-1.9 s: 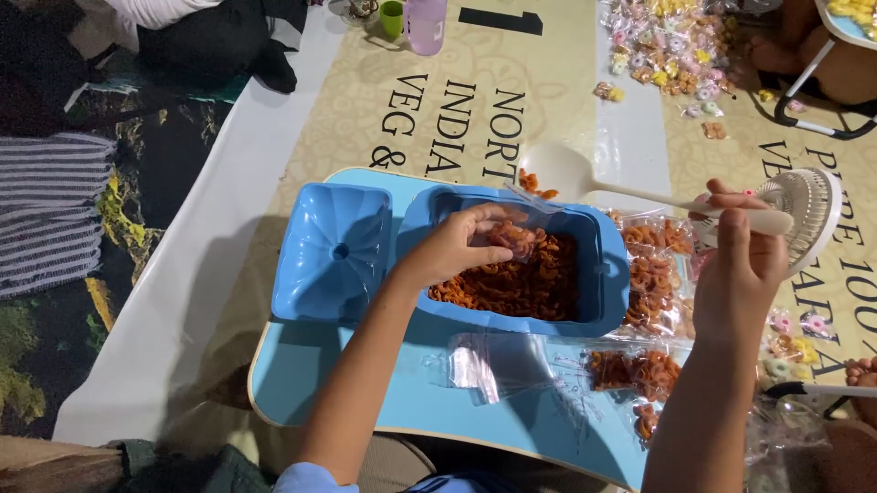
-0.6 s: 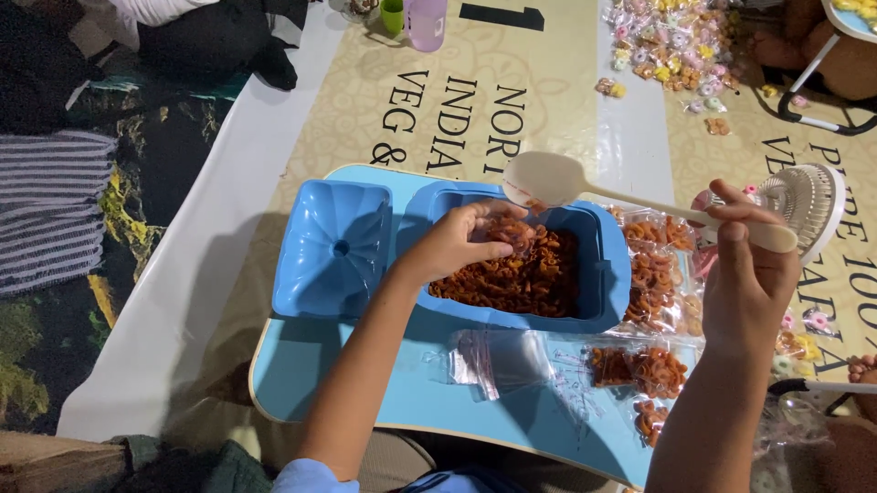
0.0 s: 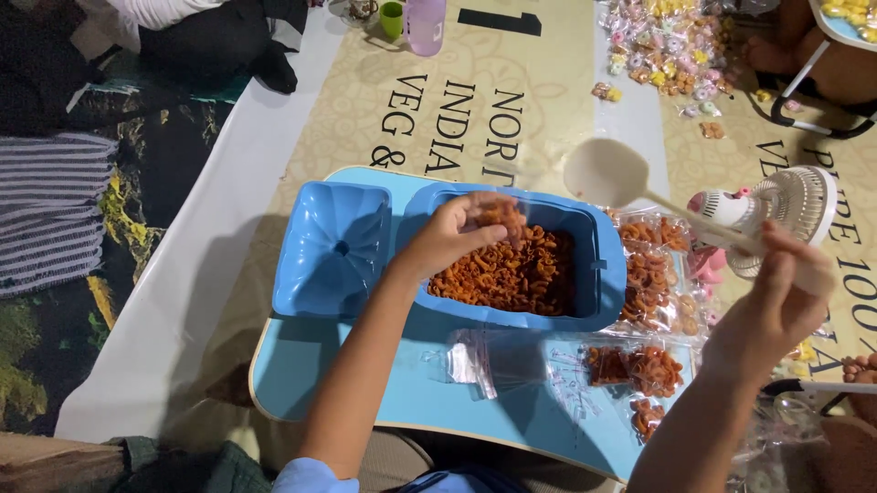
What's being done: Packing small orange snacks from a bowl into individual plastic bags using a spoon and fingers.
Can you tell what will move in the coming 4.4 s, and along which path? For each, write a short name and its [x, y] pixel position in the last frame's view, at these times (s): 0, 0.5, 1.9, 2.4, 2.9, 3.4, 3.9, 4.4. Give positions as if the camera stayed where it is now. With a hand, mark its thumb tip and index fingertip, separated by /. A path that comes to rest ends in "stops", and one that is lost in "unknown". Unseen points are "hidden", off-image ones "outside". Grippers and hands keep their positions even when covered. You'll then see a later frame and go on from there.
white plastic spoon: [678, 211] [593, 276] [553, 284] [557, 280] [561, 275] [572, 277] [568, 268] [536, 274]
small clear bag of orange snacks: [502, 215] [488, 198] stops
left hand: [504, 230]/[513, 205] [487, 211]/[493, 180] [491, 212]/[497, 188] stops
right hand: [781, 253]/[776, 244] [666, 294]/[660, 290] [609, 305]/[604, 304] [613, 297]/[604, 295] [617, 284]/[607, 276] [636, 284]/[628, 279] [628, 284]/[622, 277] [586, 288]/[581, 289]

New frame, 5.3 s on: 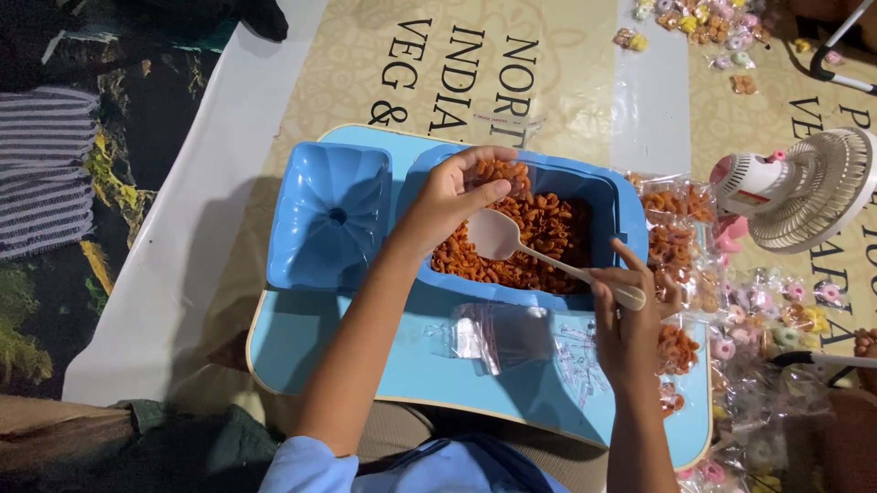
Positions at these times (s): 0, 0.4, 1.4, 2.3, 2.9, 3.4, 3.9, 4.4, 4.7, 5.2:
white plastic spoon: [548, 260] [541, 261] [587, 260] [704, 192] [709, 217] [588, 269] stops
small clear bag of orange snacks: [502, 166] [502, 166] [503, 167] [522, 193] [518, 193] [506, 165] [519, 148] [532, 334] [530, 351] [532, 350]
left hand: [510, 186]/[515, 154] [509, 185]/[515, 154] [509, 185]/[514, 154] [526, 211]/[536, 187] [524, 208]/[531, 175] [519, 176]/[519, 150] [520, 175]/[525, 124] [543, 364]/[561, 336] [539, 369]/[553, 339] [521, 339]/[521, 328]
right hand: [600, 279]/[598, 280] [592, 284]/[593, 280] [649, 284]/[646, 281] [797, 248]/[796, 235] [809, 290]/[792, 271] [635, 295]/[691, 272] [684, 392]/[719, 378] [573, 394]/[575, 368] [572, 357]/[567, 349] [562, 346]/[562, 339]

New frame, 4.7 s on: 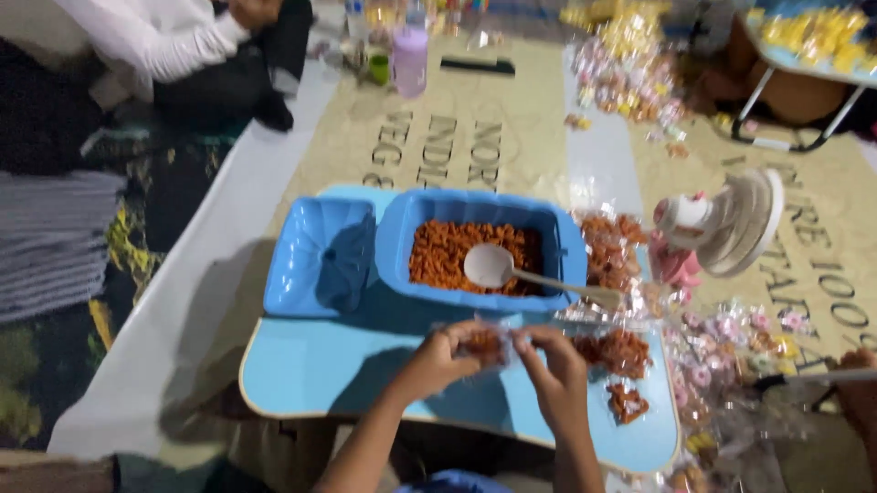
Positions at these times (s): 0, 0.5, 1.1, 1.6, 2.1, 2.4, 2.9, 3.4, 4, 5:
left hand: [494, 359]/[505, 333] [475, 332]/[475, 324] [475, 330]/[475, 327] [481, 337]/[482, 334] [487, 340]/[492, 333] [494, 341]/[493, 328] [490, 338]/[486, 327] [492, 337]/[492, 324] [494, 335]/[494, 330] [497, 340]/[492, 334]
right hand: [520, 344]/[516, 339] [512, 338]/[511, 332] [511, 338]/[515, 329] [489, 342]/[489, 333] [492, 341]/[500, 339] [492, 348]/[499, 343] [493, 343]/[498, 341] [498, 339]/[506, 337] [497, 345]/[501, 345] [502, 346]/[500, 349]

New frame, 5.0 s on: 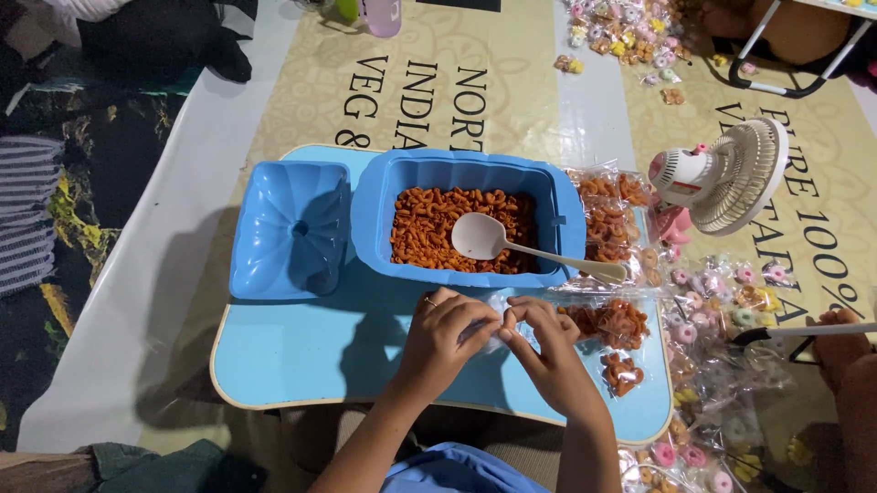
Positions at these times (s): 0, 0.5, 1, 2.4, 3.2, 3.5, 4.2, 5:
small clear bag of orange snacks: [484, 330] [483, 332] [481, 331] [485, 329] [480, 314] [483, 312] [487, 315] [494, 323]
left hand: [498, 326]/[494, 320] [497, 325]/[497, 323] [495, 325]/[494, 319] [477, 325]/[481, 321] [464, 315]/[468, 310] [465, 314]/[470, 310] [469, 312]/[472, 310] [477, 319]/[479, 309]
right hand: [504, 331]/[501, 333] [504, 333]/[507, 330] [504, 333]/[502, 328] [551, 320]/[549, 322] [613, 334]/[613, 332] [540, 371]/[535, 365] [541, 382]/[543, 333] [521, 321]/[517, 313]

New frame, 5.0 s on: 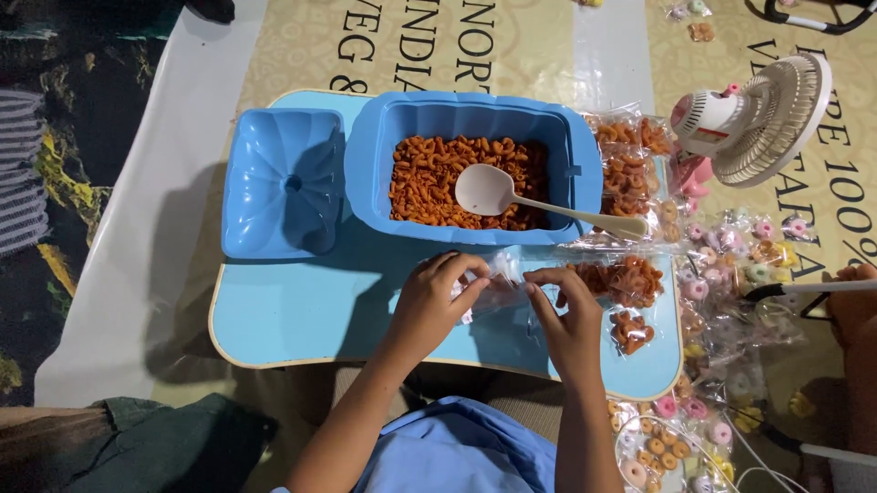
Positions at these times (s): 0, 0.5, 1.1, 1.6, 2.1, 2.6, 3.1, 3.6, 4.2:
left hand: [483, 281]/[486, 271] [479, 275]/[481, 275] [480, 279]/[488, 275] [483, 285]/[491, 280] [487, 275]/[490, 270] [505, 304]/[497, 258] [502, 295]/[493, 254] [505, 289]/[500, 262] [499, 284]/[490, 262]
right hand: [530, 283]/[526, 274] [536, 287]/[533, 286] [540, 290]/[526, 279] [534, 292]/[526, 284] [532, 284]/[534, 278] [536, 282]/[542, 267] [510, 298]/[532, 268] [523, 296]/[533, 275] [551, 302]/[534, 306]

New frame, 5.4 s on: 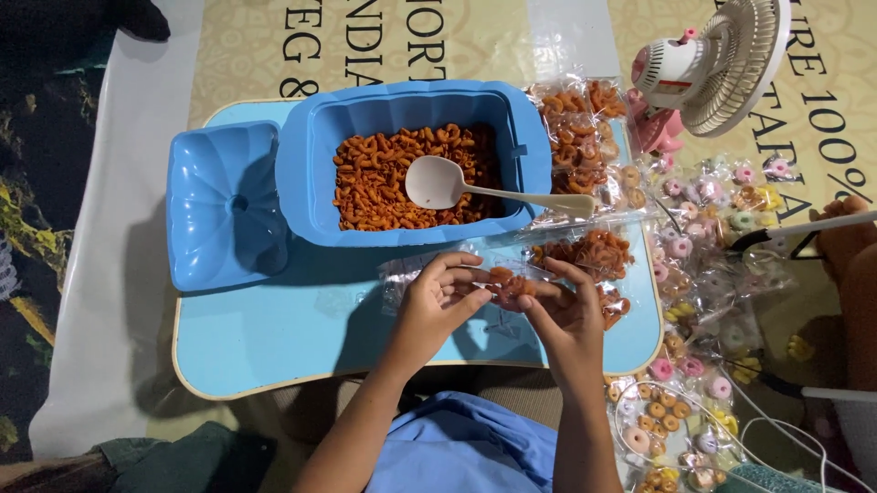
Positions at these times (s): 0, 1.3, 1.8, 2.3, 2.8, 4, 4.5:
small clear bag of orange snacks: [508, 286] [594, 243] stops
left hand: [489, 294]/[479, 261] [376, 296]/[376, 272] [311, 301]/[319, 291] [381, 186]/[382, 166] [386, 186]/[385, 171] [421, 267]/[429, 258] [422, 266]/[426, 254]
right hand: [517, 301]/[546, 260] [635, 235]/[657, 219] [437, 309]/[442, 281] [451, 286]/[448, 279] [476, 294]/[456, 284] [448, 270]/[453, 261] [454, 265]/[459, 261]

